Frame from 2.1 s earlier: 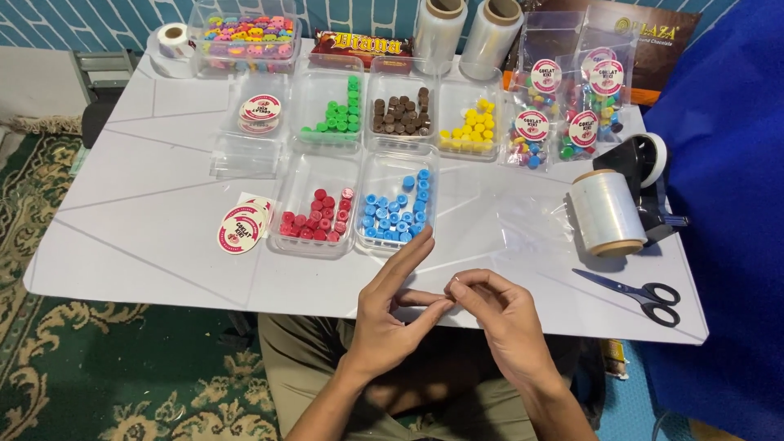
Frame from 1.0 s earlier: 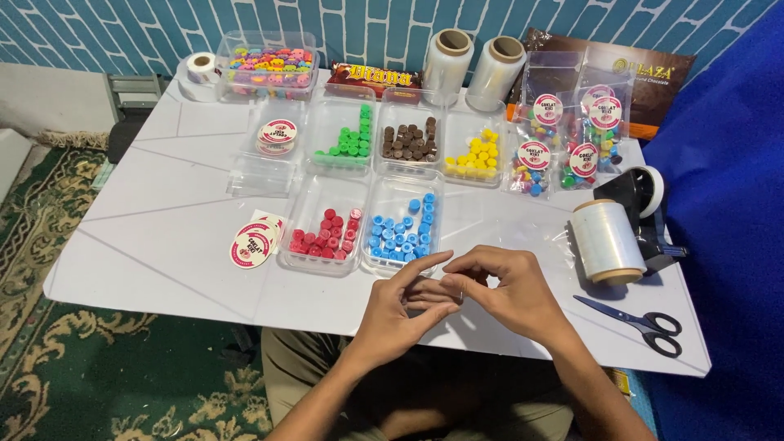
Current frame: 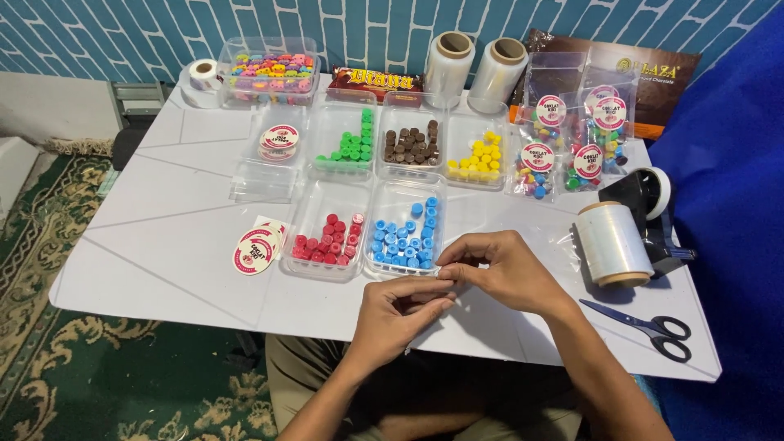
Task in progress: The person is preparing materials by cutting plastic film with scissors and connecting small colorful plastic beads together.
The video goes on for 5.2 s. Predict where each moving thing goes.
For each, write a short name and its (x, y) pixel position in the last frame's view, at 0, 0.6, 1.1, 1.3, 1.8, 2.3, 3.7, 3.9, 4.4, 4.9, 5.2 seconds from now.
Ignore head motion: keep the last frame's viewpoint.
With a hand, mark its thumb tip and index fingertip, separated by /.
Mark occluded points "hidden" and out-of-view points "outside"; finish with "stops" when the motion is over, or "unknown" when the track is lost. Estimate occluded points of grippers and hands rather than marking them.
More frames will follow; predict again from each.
blue round bead: (416, 209) (415, 208) (430, 199) (449, 220) (442, 278) (475, 259) (481, 254) (481, 254) (480, 260) (453, 290) (442, 286)
small clear plastic film piece: (441, 288) (427, 286) (421, 283) (423, 283) (428, 286) (429, 287) (432, 282) (434, 288) stops
left hand: (451, 305)/(451, 282) (445, 300)/(443, 270) (440, 290)/(437, 259) (440, 290)/(436, 258) (440, 292)/(438, 257) (446, 296)/(434, 255) (452, 303)/(437, 273) (452, 302)/(449, 280) (448, 297)/(446, 270) (441, 298)/(441, 265) (439, 298)/(442, 265)
right hand: (440, 272)/(436, 269) (422, 210)/(411, 203) (439, 197)/(426, 189) (454, 224)/(447, 213) (444, 284)/(439, 273) (474, 262)/(466, 246) (433, 273)/(438, 271) (433, 267)/(437, 273) (482, 258)/(458, 254) (445, 299)/(448, 278) (441, 295)/(437, 280)

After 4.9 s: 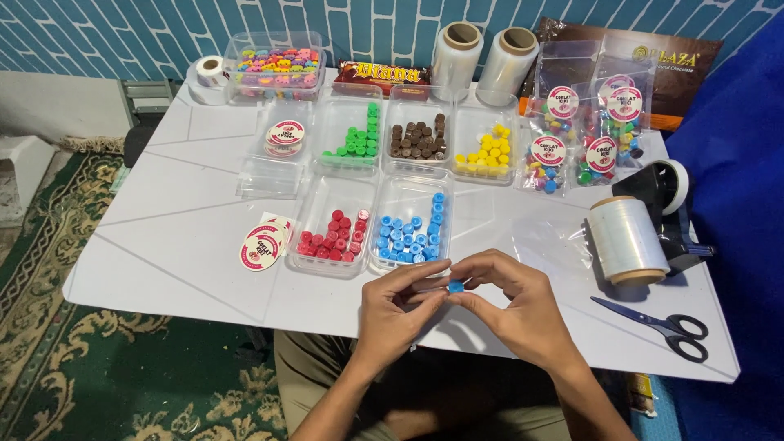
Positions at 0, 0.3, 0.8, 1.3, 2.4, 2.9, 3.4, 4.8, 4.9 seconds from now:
blue round bead: (456, 287) (446, 282) (431, 282) (433, 283) stops
left hand: (445, 294)/(445, 261) (443, 295)/(446, 261) (435, 289)/(441, 258) (441, 289)/(443, 262) (451, 296)/(421, 227) (451, 297)/(418, 225) (446, 288)/(439, 252) (439, 279)/(446, 268) (436, 275)/(443, 265)
right hand: (449, 296)/(452, 274) (445, 292)/(441, 276) (434, 288)/(434, 279) (435, 287)/(442, 274) (445, 288)/(445, 237) (438, 279)/(435, 245) (442, 273)/(438, 259) (462, 314)/(434, 302) (451, 313)/(452, 293)

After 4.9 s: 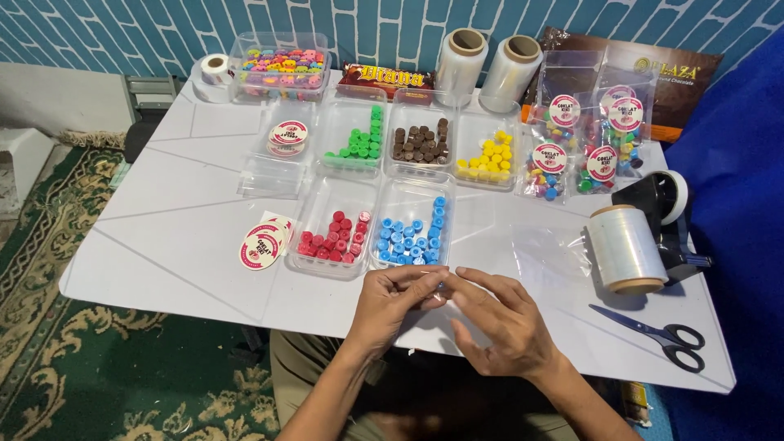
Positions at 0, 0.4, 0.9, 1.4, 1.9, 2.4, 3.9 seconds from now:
left hand: (439, 279)/(446, 268) (439, 272)/(448, 263) (442, 272)/(447, 266) (451, 276)/(449, 265) (453, 292)/(448, 266) (457, 291)/(449, 270) (467, 291)/(466, 282)
right hand: (454, 317)/(457, 296) (439, 291)/(442, 286) (448, 287)/(446, 296) (448, 281)/(446, 286) (449, 277)/(453, 280) (446, 287)/(456, 279) (480, 282)/(474, 286)

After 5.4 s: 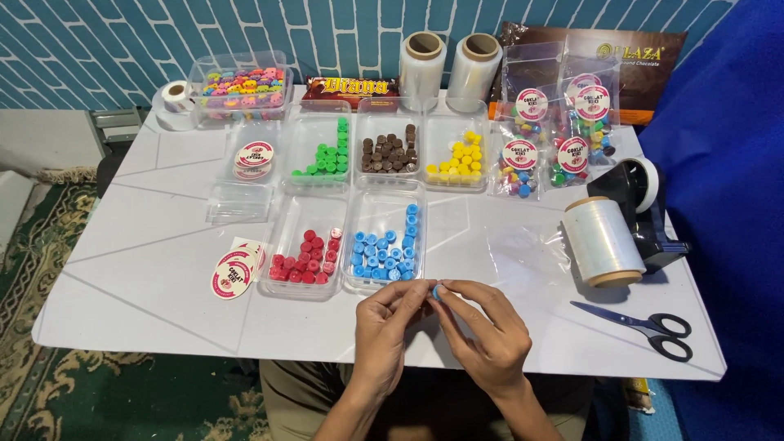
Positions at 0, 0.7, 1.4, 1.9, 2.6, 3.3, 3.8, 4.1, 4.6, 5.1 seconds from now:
blue round bead: (435, 293) (444, 300) (447, 299) (443, 296) (438, 291) (444, 298) (438, 304) (445, 296) (454, 286) (445, 278)
small clear plastic film piece: (435, 293) (445, 304) (448, 301) (444, 297) (438, 291) (444, 300) (440, 305) (447, 297) (455, 288) (445, 280)
left hand: (424, 288)/(433, 281) (437, 296)/(436, 280) (448, 306)/(446, 288) (448, 304)/(452, 293) (430, 294)/(431, 278) (439, 296)/(443, 278) (443, 311)/(445, 298) (447, 301)/(445, 292) (458, 292)/(454, 281) (443, 286)/(442, 270)
right hand: (432, 298)/(440, 288) (436, 307)/(447, 288) (459, 312)/(451, 287) (455, 296)/(451, 297) (441, 308)/(435, 296) (440, 311)/(448, 292) (449, 305)/(448, 308) (461, 291)/(457, 297) (466, 291)/(464, 291) (453, 297)/(454, 281)

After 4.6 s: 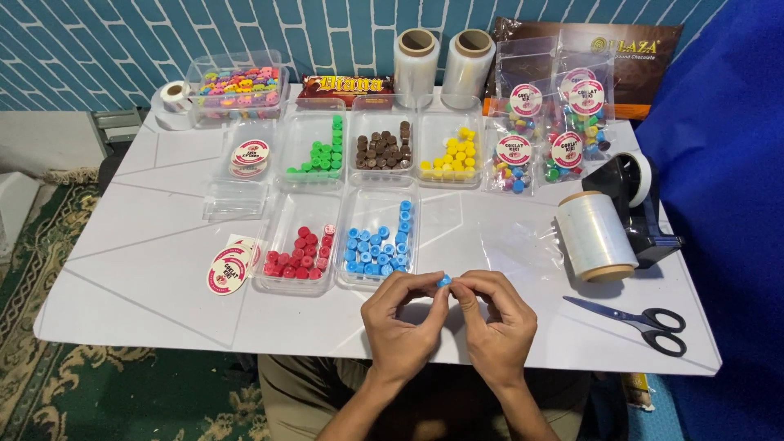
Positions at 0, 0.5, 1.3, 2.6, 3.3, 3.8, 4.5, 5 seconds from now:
blue round bead: (443, 282) (434, 274) (437, 285) (451, 292) stops
piece of clear tape: hidden hidden hidden hidden hidden (670, 233) (674, 248) (643, 273)
left hand: (448, 287)/(443, 276) (433, 282)/(433, 265) (436, 289)/(435, 284) (448, 299)/(451, 284) stops
right hand: (455, 286)/(454, 286) (442, 292)/(442, 276) (435, 299)/(440, 293) (689, 219)/(663, 228) (670, 224)/(666, 224) (678, 231)/(672, 230) (677, 250)/(673, 254) (655, 275)/(654, 274)

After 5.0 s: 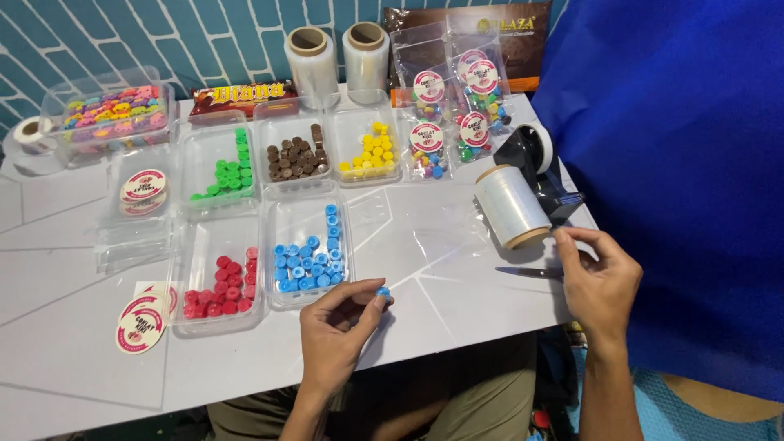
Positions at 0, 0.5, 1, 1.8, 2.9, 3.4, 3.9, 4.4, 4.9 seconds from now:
blue round bead: (383, 293) (384, 295) (382, 297) (388, 300) (420, 268) (420, 267) (423, 269) (428, 273) (420, 276)
small clear plastic film piece: (383, 294) (384, 297) (382, 298) (388, 301) (420, 269) (420, 268) (423, 270) (428, 275) (421, 278)
roll of clear plastic film: (512, 207) (512, 207) (462, 194) (495, 197) stops
piece of clear tape: (551, 233) (415, 287) (438, 212) (519, 215) (422, 274) (422, 272) (423, 274) (427, 277) hidden
left hand: (383, 300)/(383, 282) (384, 301)/(385, 283) (382, 303)/(384, 286) (388, 306)/(390, 290) (420, 274)/(422, 262) (417, 276)/(419, 263) (420, 281)/(420, 266) (424, 285)/(424, 270) (421, 288)/(417, 271)
right hand: (561, 232)/(560, 232) (423, 293)/(420, 285) (451, 224)/(446, 217) (528, 223)/(526, 222) (426, 281)/(427, 267) (427, 279)/(440, 267) (430, 281)/(448, 277) (432, 279)/(449, 280) (422, 283)/(434, 252)

